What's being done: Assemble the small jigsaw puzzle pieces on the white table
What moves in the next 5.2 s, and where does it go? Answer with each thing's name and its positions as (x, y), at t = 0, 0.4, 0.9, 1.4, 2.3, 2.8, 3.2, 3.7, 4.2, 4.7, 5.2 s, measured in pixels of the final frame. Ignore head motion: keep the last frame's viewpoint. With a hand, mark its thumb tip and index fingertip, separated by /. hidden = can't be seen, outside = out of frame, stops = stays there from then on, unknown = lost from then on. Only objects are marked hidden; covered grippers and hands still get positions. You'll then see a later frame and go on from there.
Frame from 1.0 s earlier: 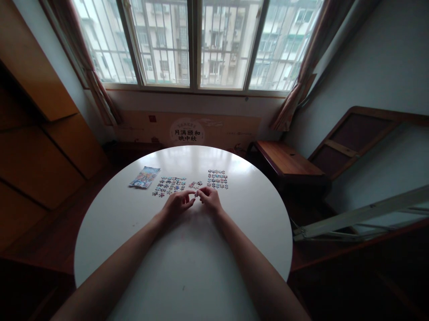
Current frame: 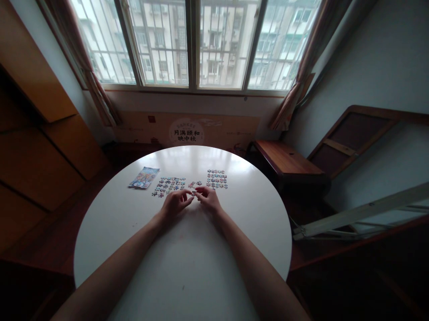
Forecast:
right hand: (195, 194)/(194, 190) (195, 198)/(190, 195) (195, 195)/(190, 195) (196, 193)/(193, 196) (195, 197)/(191, 192) (195, 197)/(192, 196) (195, 197)/(192, 198) stops

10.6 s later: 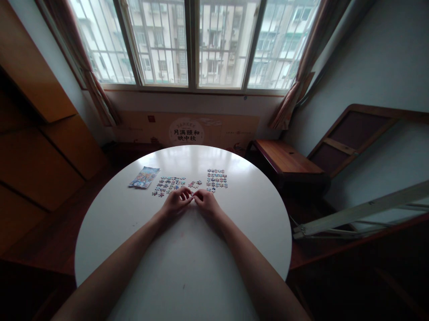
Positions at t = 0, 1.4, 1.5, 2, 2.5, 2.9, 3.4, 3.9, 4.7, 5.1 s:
left hand: (193, 198)/(192, 196) (192, 198)/(191, 197) (192, 198)/(191, 197) (192, 198)/(191, 197) (192, 198)/(191, 197) (192, 198)/(191, 197) (192, 198)/(191, 197) (183, 196)/(181, 195) (169, 200)/(167, 196) (168, 201)/(170, 199)

